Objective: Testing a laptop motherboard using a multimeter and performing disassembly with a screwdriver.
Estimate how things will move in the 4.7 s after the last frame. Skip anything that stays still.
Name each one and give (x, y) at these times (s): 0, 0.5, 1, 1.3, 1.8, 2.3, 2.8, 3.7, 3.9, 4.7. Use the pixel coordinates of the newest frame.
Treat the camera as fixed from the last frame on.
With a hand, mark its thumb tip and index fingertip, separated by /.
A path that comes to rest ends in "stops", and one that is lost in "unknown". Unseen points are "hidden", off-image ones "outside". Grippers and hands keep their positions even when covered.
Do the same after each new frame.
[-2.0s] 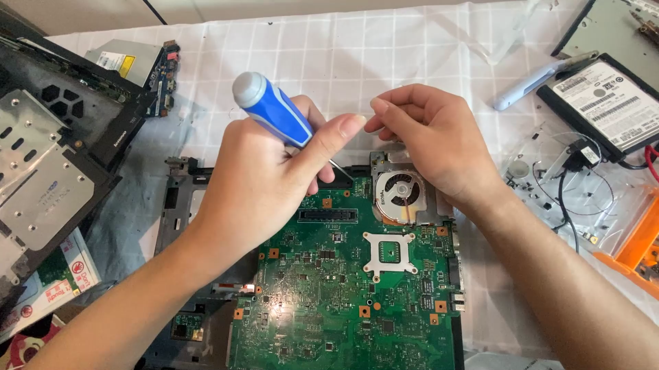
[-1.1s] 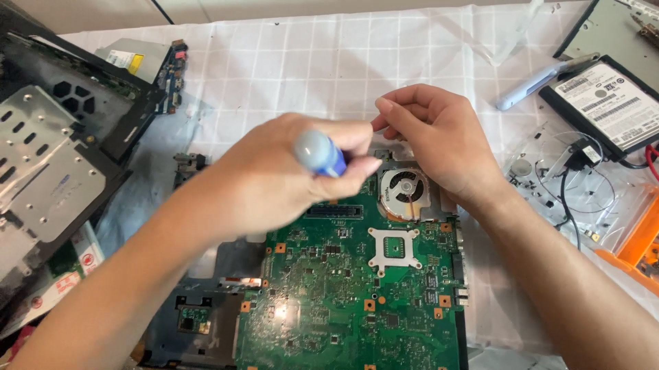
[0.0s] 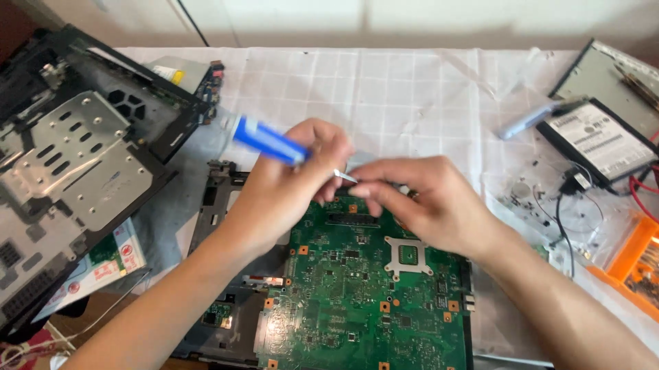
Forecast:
blue and grey screwdriver handle: (265, 140) (76, 326) (240, 253) (251, 245) (252, 224) (270, 207) (256, 218) (255, 214) (256, 212) (318, 130)
metal screwdriver shaft: (346, 177) (382, 135) (379, 178) (372, 186) (378, 200) (395, 189) (335, 206) (337, 215) (337, 216) (399, 133)
left hand: (347, 146)/(347, 162) (119, 319)/(223, 269) (312, 247)/(286, 215) (319, 244)/(299, 209) (319, 225)/(298, 217) (342, 212)/(336, 186) (278, 238)/(298, 209) (289, 212)/(297, 218) (285, 207)/(293, 221) (311, 148)/(314, 85)
right hand: (358, 197)/(341, 190) (380, 150)/(367, 162) (376, 180)/(375, 183) (368, 189)/(371, 188) (364, 212)/(372, 207) (381, 200)/(393, 195) (355, 212)/(338, 200) (361, 221)/(341, 209) (359, 223)/(340, 210) (402, 146)/(389, 136)

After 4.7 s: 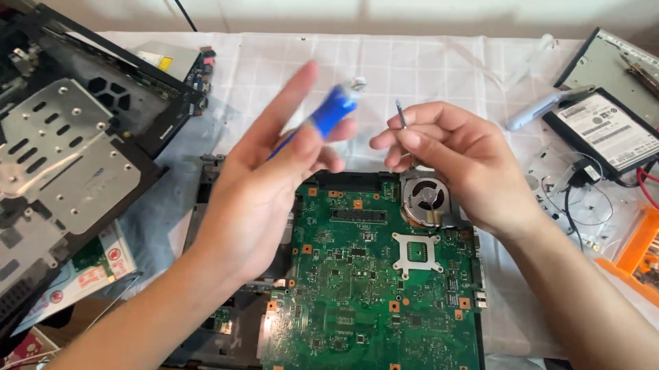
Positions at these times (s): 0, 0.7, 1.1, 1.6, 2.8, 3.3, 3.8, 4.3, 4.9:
blue and grey screwdriver handle: (319, 121) (340, 117) (333, 133) (327, 139) (329, 168) (356, 170) (372, 165) (400, 175) (381, 166)
metal screwdriver shaft: (404, 123) (385, 160) (377, 153) (375, 154) (367, 179) (369, 186) (375, 183) stops
left hand: (314, 141)/(313, 72) (379, 127)/(378, 120) (368, 134)/(364, 132) (361, 137)/(358, 137) (355, 176)/(350, 175) (357, 179)/(355, 186) (356, 172)/(348, 178) (359, 167)/(370, 175) (369, 173)/(364, 174)
right hand: (407, 138)/(392, 127) (386, 156)/(373, 140) (396, 137)/(390, 125) (447, 93)/(437, 95) (445, 94)/(431, 99) (442, 96)/(429, 100) (441, 99)/(428, 103) stops

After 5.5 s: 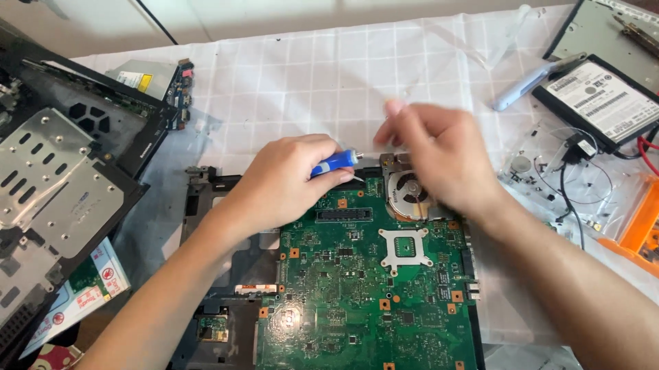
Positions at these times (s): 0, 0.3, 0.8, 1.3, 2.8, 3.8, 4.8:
blue and grey screwdriver handle: (329, 164) (330, 164) (334, 167) (353, 186) (420, 215) (420, 226) (416, 209)
left hand: (353, 176)/(325, 180) (349, 175)/(337, 171) (348, 175)/(341, 168) (342, 196)/(362, 188) (415, 189)/(401, 202) (419, 205)/(403, 207) (406, 198)/(409, 206)
right hand: (392, 106)/(378, 145) (367, 129)/(369, 175) (358, 141)/(365, 178) (365, 128)/(368, 171) (378, 124)/(411, 166) (416, 78)/(379, 147) (422, 73)/(377, 138)

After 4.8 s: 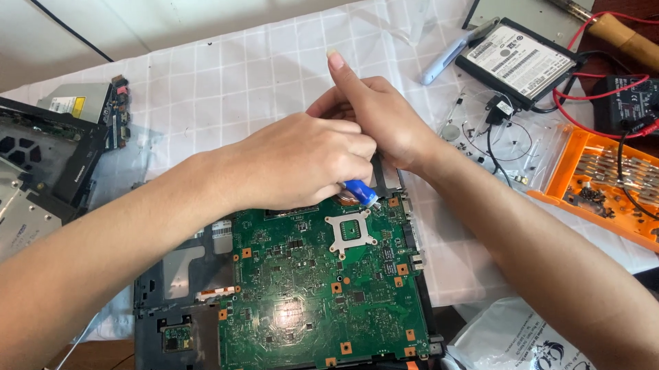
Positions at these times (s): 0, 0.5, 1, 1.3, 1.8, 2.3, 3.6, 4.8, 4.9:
blue and grey screwdriver handle: (357, 190) (359, 188) (361, 185) (360, 183) (359, 180) (358, 181) (380, 211) (383, 223) (381, 221)
left hand: (346, 182)/(350, 188) (346, 185)/(349, 188) (349, 178)/(356, 190) (348, 184)/(354, 188) (349, 186)/(354, 191) (355, 194)/(356, 193) (353, 177)/(350, 195) (366, 182)/(353, 201) (358, 181)/(353, 198)
right hand: (328, 57)/(306, 127) (331, 57)/(307, 123) (334, 54)/(310, 119) (338, 51)/(314, 117) (339, 50)/(315, 117) (338, 53)/(312, 119) (342, 51)/(313, 123) (371, 39)/(323, 97) (373, 38)/(324, 96)

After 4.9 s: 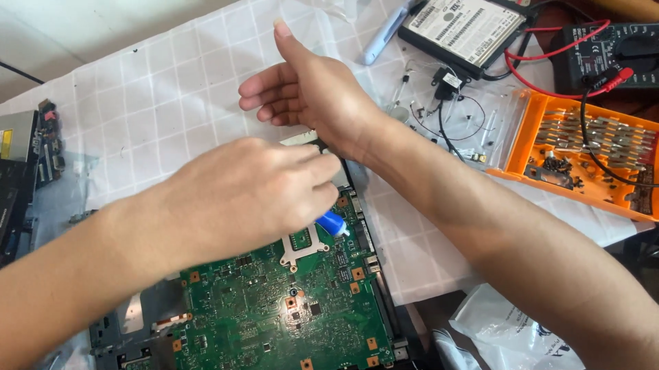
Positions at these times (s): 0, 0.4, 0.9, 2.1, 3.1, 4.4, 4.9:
blue and grey screwdriver handle: (329, 222) (317, 202) (314, 197) (318, 196) outside outside outside
metal screwdriver shaft: hidden hidden hidden hidden (106, 356) (98, 348) (170, 358)
left hand: (300, 182)/(294, 202) (295, 178)/(297, 192) (298, 193)/(309, 193) (293, 177)/(310, 192) outside (85, 354)/(95, 343) outside
right hand: (278, 20)/(245, 94) (282, 22)/(246, 93) (280, 25)/(245, 94) (386, 191)/(361, 202) (349, 240)/(360, 207) (351, 269)/(371, 205) outside

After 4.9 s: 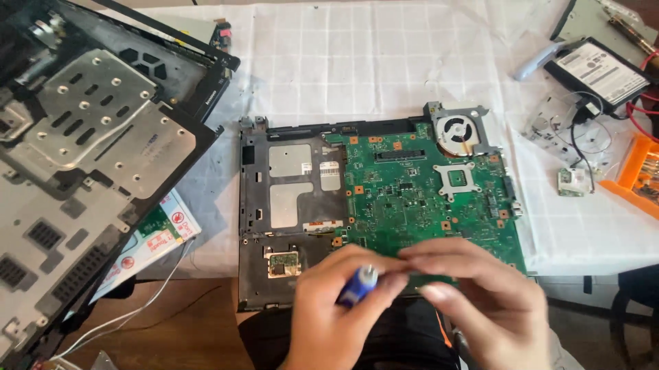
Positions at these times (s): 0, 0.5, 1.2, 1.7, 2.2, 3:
blue and grey screwdriver handle: (356, 288) (402, 308) (366, 309) (367, 301) (340, 288) (300, 268)
metal screwdriver shaft: (392, 240) (503, 256) (407, 286) (400, 284) (383, 270) (361, 252)
left hand: (404, 274)/(406, 270) (452, 305)/(456, 288) (404, 307)/(395, 281) (397, 304)/(391, 274) (383, 314)/(380, 305) (333, 269)/(340, 260)
right hand: (427, 290)/(414, 270) (576, 234)/(566, 233) (442, 285)/(407, 274) (434, 310)/(413, 289) (424, 326)/(406, 289) (421, 260)/(380, 241)

